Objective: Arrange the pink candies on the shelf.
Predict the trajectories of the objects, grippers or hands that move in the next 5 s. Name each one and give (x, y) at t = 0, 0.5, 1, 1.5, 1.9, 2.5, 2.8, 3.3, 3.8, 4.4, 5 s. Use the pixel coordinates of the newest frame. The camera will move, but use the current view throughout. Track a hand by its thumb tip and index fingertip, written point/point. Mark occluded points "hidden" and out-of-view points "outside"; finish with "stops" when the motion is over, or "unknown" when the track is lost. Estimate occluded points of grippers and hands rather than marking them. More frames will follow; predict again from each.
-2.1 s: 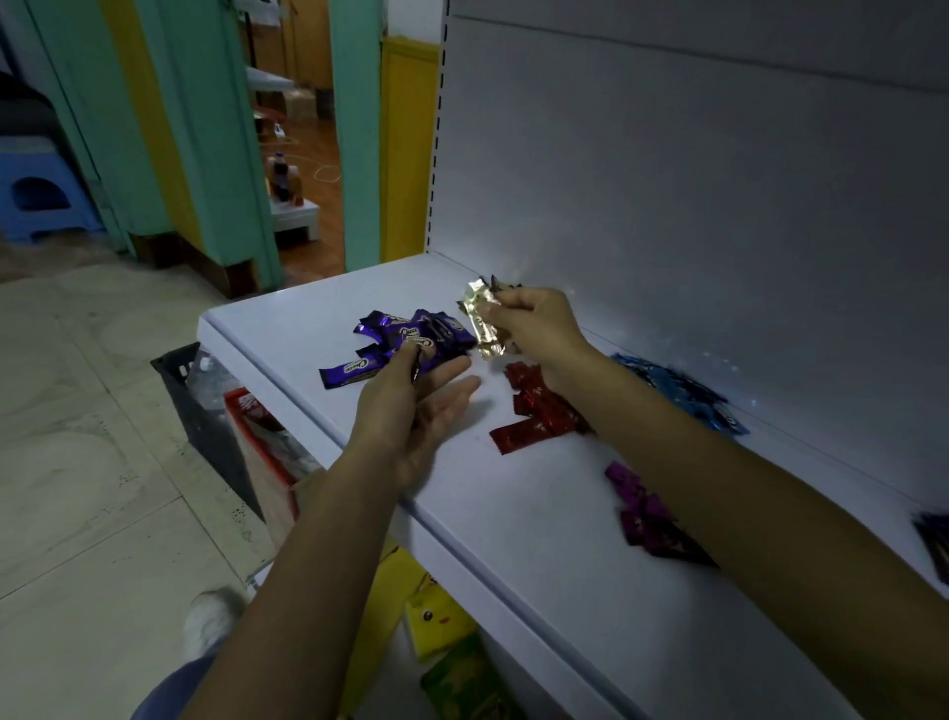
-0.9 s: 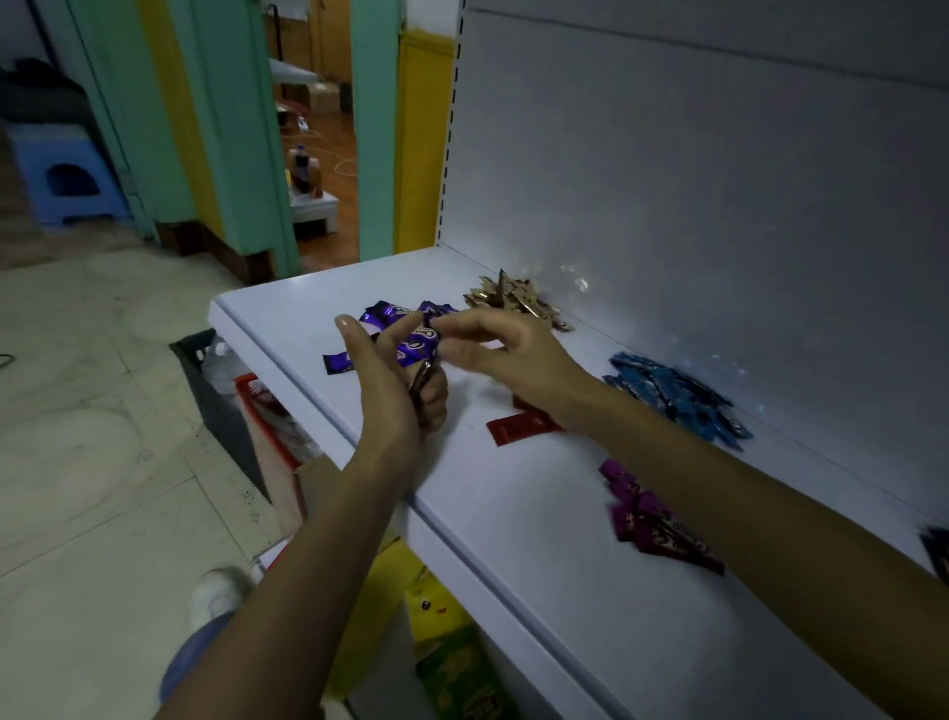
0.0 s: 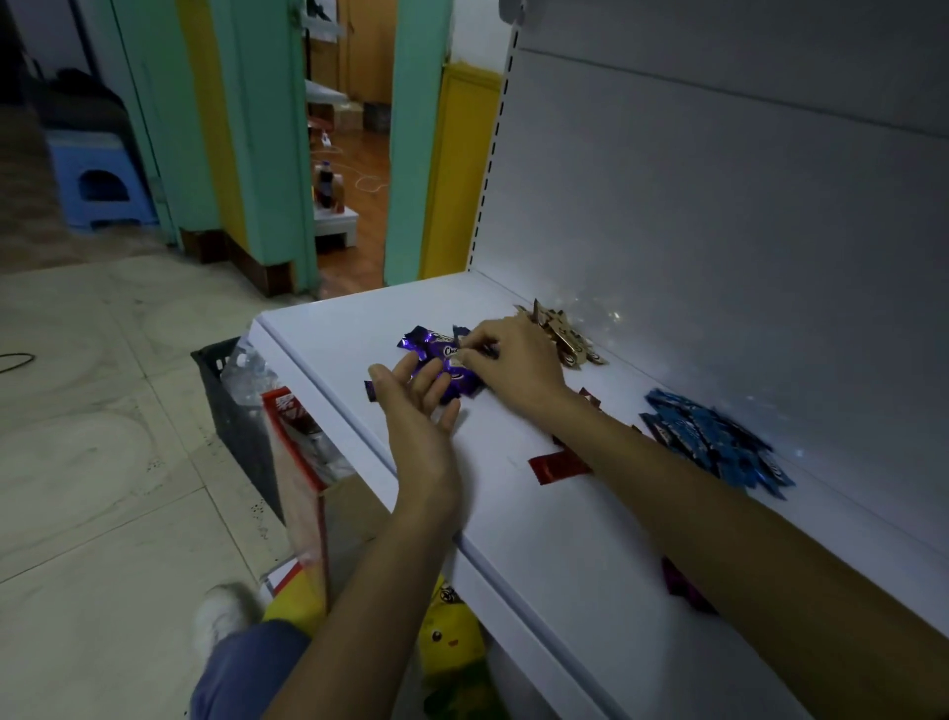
pile of mixed candies: outside outside outside outside outside (943, 709) outside outside outside outside outside
left hand: (379, 362)/(424, 343) (621, 411)/(617, 339) outside outside outside outside outside outside outside outside outside
right hand: (459, 346)/(460, 342) (657, 395)/(655, 345) outside outside outside outside outside outside outside outside outside

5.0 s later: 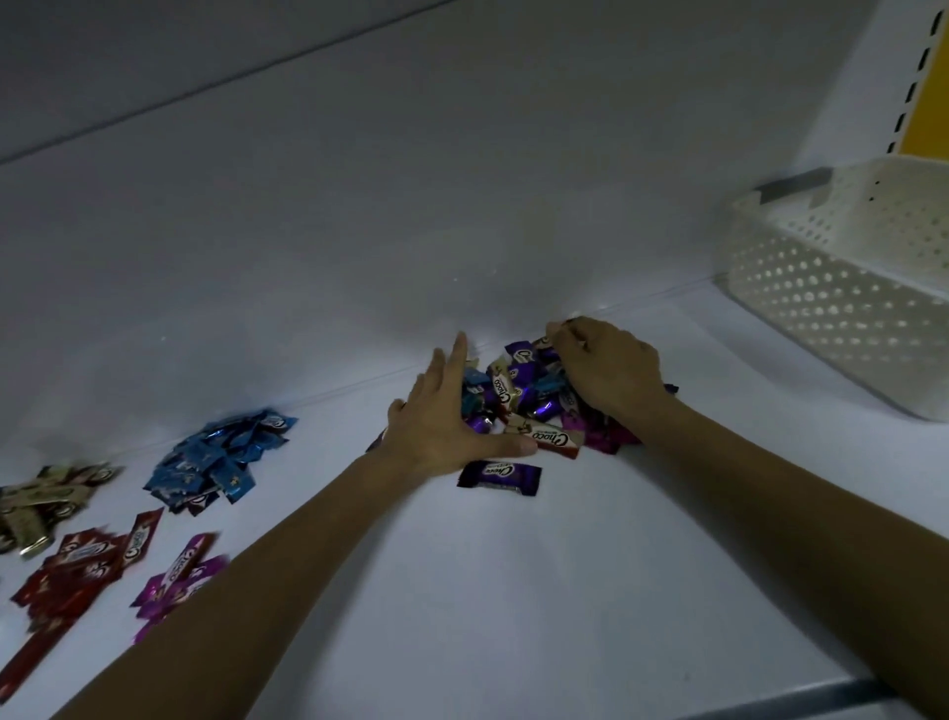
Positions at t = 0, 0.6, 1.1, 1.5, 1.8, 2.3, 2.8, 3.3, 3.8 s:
pile of mixed candies: (531, 398) (513, 405) (512, 416) (546, 374) (546, 374) (546, 374) (546, 374) hidden hidden
handful of mixed candies: hidden (474, 356) (399, 353) (287, 401) (139, 470) outside outside outside outside
blue candy: hidden hidden (419, 337) (308, 358) (209, 398) (222, 438) hidden hidden hidden
gold and brown candy: hidden hidden hidden hidden hidden (55, 508) outside (23, 483) hidden
dark purple candy: hidden hidden hidden (269, 370) (97, 444) outside outside outside outside
left hand: (537, 445)/(459, 332) (477, 365)/(471, 323) (414, 352)/(414, 345) (307, 392)/(309, 375) (163, 435)/(151, 423) outside outside outside outside
right hand: (555, 318)/(558, 343) (527, 316)/(518, 332) (485, 335)/(478, 333) (305, 368)/(304, 374) (210, 404)/(201, 416) (217, 426)/(234, 431) outside (44, 482)/(38, 483) outside

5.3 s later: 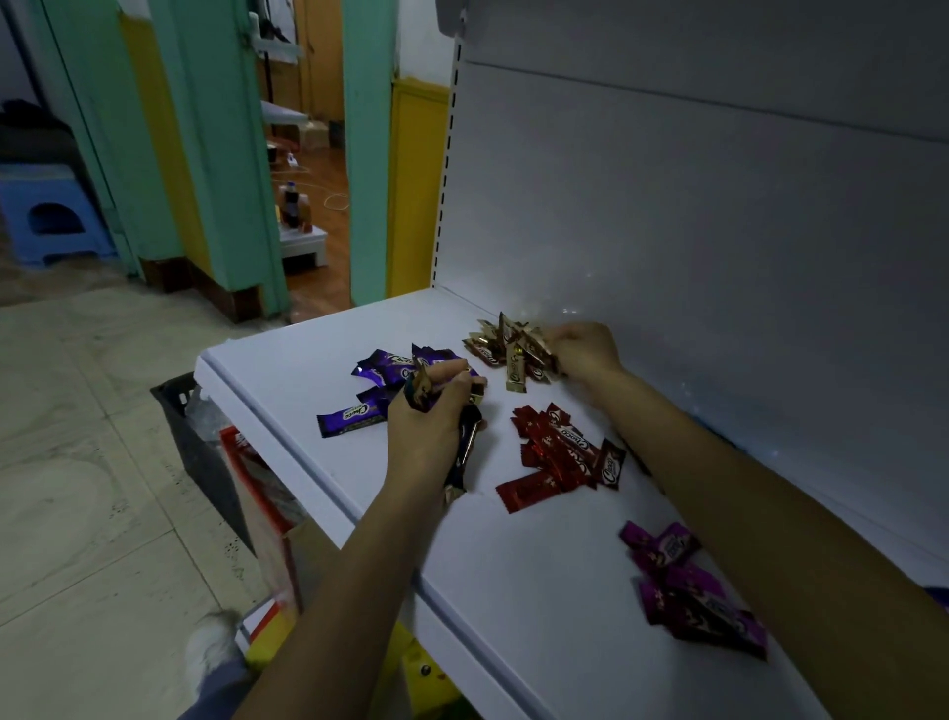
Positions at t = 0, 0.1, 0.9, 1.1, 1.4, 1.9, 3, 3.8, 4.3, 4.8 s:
handful of mixed candies: (445, 408) (445, 408) (422, 427) (427, 429) (432, 425) (420, 424) (443, 424) (491, 430) (459, 417) (459, 418)
purple candy: hidden hidden (431, 407) (445, 402) (466, 370) (441, 362) hidden hidden hidden hidden
blue candy: hidden hidden (438, 445) (441, 442) (443, 446) (427, 442) (468, 360) hidden hidden hidden
gold candy: hidden hidden hidden hidden hidden (420, 392) (457, 417) (507, 425) (554, 352) (538, 345)
gold and brown candy: hidden hidden hidden hidden hidden hidden hidden (463, 411) (445, 402) (445, 403)
left hand: (462, 371)/(469, 360) (463, 371)/(468, 358) (420, 365)/(457, 368) (426, 371)/(457, 374) (434, 379)/(455, 376) (416, 374)/(434, 372) (463, 387)/(481, 384) (535, 431)/(529, 408) (495, 410)/(505, 389) (490, 403)/(501, 388)
right hand: (556, 347)/(541, 342) (551, 347)/(536, 340) (450, 396)/(440, 392) (462, 399)/(452, 392) (480, 378)/(468, 374) (451, 364)/(443, 363) (483, 373)/(480, 364) (595, 395)/(607, 408) (573, 355)/(567, 358) (561, 356)/(572, 341)

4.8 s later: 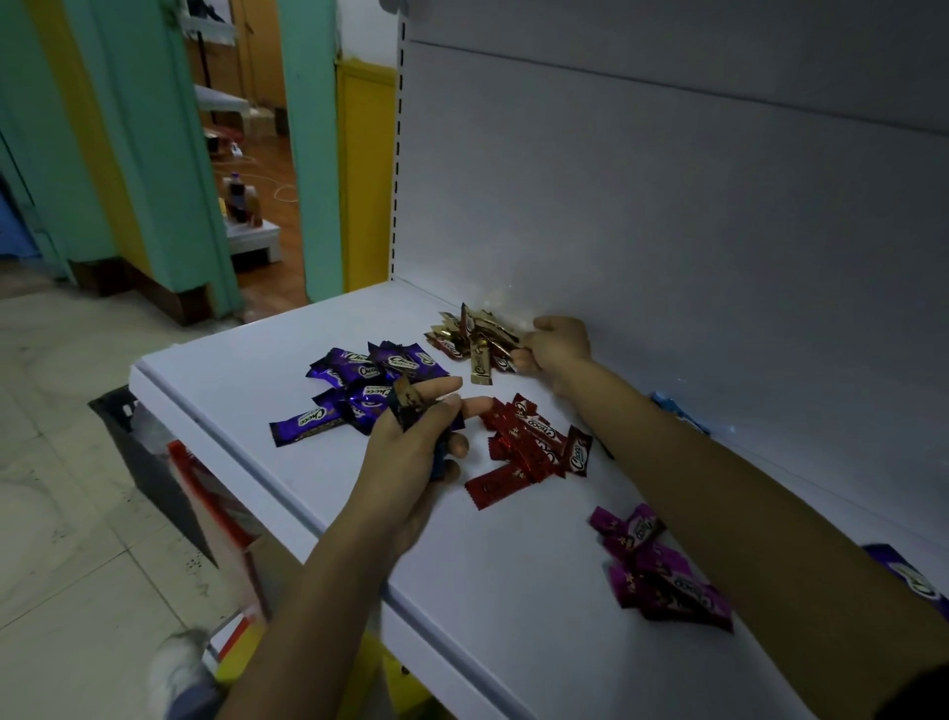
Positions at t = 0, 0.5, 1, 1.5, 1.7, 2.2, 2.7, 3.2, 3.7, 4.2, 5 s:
handful of mixed candies: (423, 416) (436, 435) (435, 412) (426, 399) (424, 397) (382, 419) (351, 418) (529, 490) hidden hidden hidden
gold and brown candy: (406, 401) (422, 410) (469, 348) (490, 334) hidden hidden hidden hidden hidden hidden hidden
purple candy: hidden (433, 427) (451, 391) (438, 375) (436, 371) (430, 352) (389, 370) hidden hidden hidden hidden
blue candy: hidden hidden (419, 397) (410, 395) (408, 394) (379, 411) (347, 409) (599, 388) (687, 451) hidden hidden
blue candy: hidden hidden hidden hidden hidden hidden (367, 456) (529, 490) (612, 515) (579, 448) (671, 469)
left hand: (453, 399)/(464, 382) (478, 421)/(489, 414) (453, 387)/(481, 406) (447, 392)/(474, 387) (441, 387)/(472, 406) (345, 370)/(429, 398) (332, 388)/(393, 374) (523, 383)/(594, 424) (561, 402)/(670, 410) (535, 352)/(609, 358) (760, 656)/(723, 568)
right hand: (525, 345)/(535, 329) (421, 401)/(414, 395) (460, 347)/(454, 352) (512, 330)/(512, 329) (503, 312)/(492, 328) (437, 337)/(431, 338) (377, 339)/(392, 357) (606, 390)/(603, 401) (680, 443)/(705, 446) (610, 479)/(584, 427) (675, 470)/(668, 450)

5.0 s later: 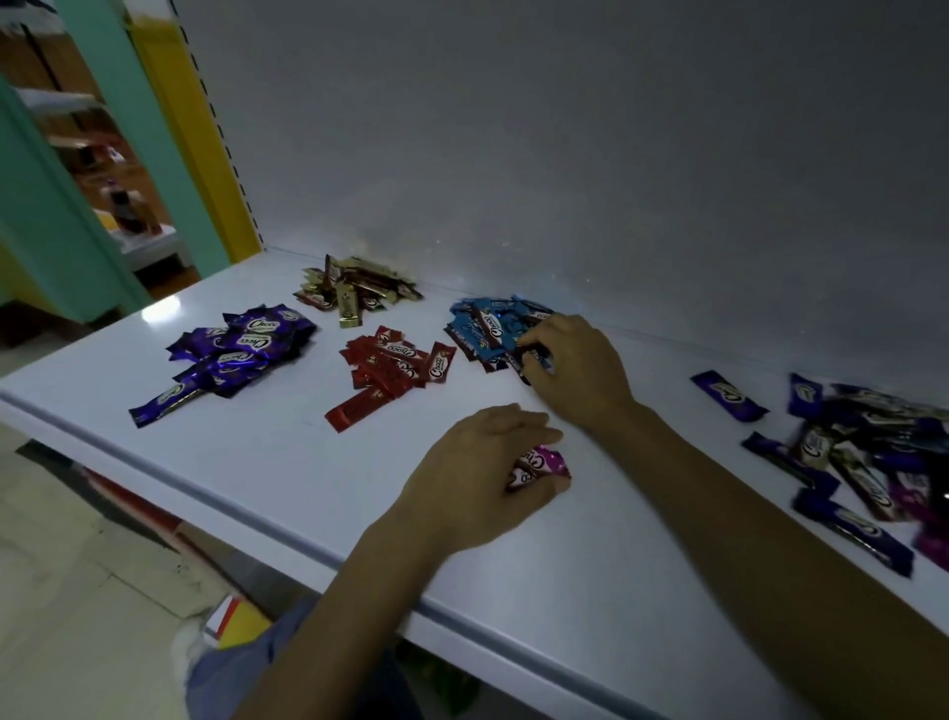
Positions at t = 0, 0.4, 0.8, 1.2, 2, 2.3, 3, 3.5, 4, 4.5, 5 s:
pile of mixed candies: (867, 460) (867, 460) (867, 460) (850, 453) (898, 460) (897, 436) (880, 431) (873, 440) stops
handful of mixed candies: hidden hidden hidden hidden hidden hidden (867, 384) (868, 366) (672, 319) (336, 327) (120, 377)
purple candy: hidden hidden hidden hidden hidden hidden hidden (921, 368) (758, 316) (424, 291) (257, 319)
purple candy: hidden hidden hidden hidden hidden hidden hidden hidden (718, 308) (368, 295) (149, 340)
blue candy: hidden hidden hidden hidden hidden hidden hidden (922, 323) (681, 254) (300, 258) (59, 321)
red candy: hidden hidden hidden hidden hidden hidden hidden hidden (688, 284) (327, 282) (106, 334)
pink candy: hidden hidden hidden hidden hidden hidden hidden hidden (687, 335) (354, 332) (157, 375)
left hand: (570, 480)/(558, 423) (585, 486)/(555, 419) (804, 526)/(749, 409) outside/(867, 392) (919, 488)/(938, 420) (933, 422)/outside (865, 367)/(898, 351) (891, 359)/(912, 312) (691, 300)/(682, 266) (338, 297)/(318, 265) (129, 340)/(103, 320)
right hand: (529, 355)/(524, 340) (554, 358)/(543, 343) (777, 383)/(768, 374) outside/(947, 420) outside outside outside (904, 382)/(914, 356) (759, 324)/(764, 325) (435, 298)/(428, 294) (255, 306)/(255, 316)

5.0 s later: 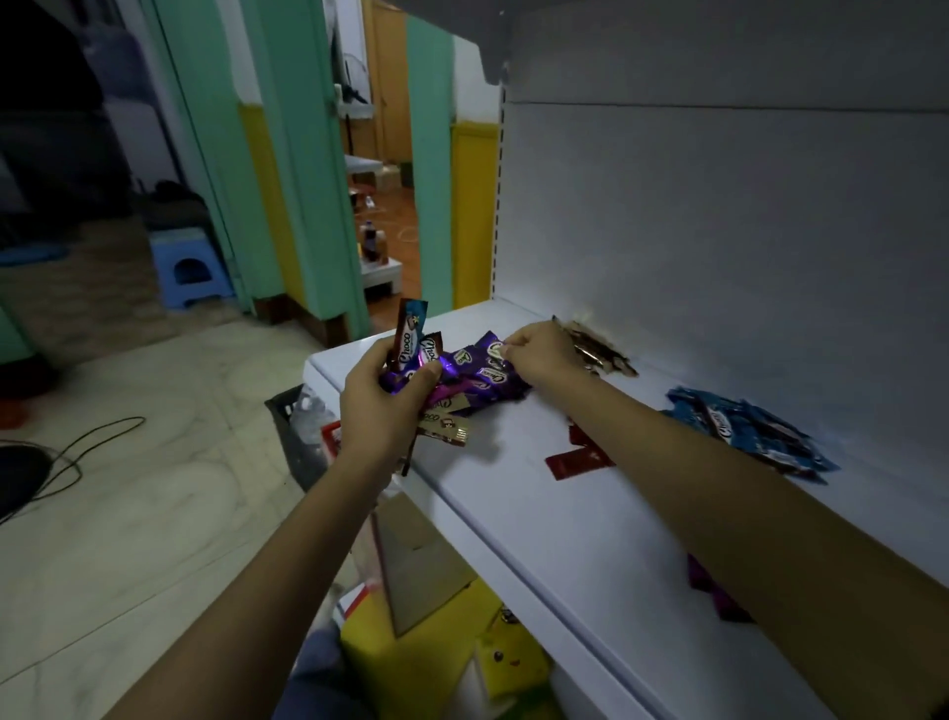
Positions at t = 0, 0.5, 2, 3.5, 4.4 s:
handful of mixed candies: (427, 383) (448, 371) (662, 434) (697, 551) (684, 558)
purple candy: (454, 361) (478, 340) hidden hidden hidden
blue candy: (408, 333) (423, 321) (755, 395) hidden hidden
red candy: (430, 349) (448, 334) (680, 391) (776, 531) hidden
pink candy: (449, 389) (470, 371) (693, 431) (731, 546) (763, 539)
left hand: (442, 357)/(431, 338) (454, 341)/(443, 326) (686, 399)/(676, 374) (718, 511)/(702, 477) (700, 505)/(702, 495)
right hand: (499, 349)/(498, 357) (466, 341)/(471, 341) (757, 390)/(750, 389) (758, 514)/(765, 517) (780, 521)/(769, 510)

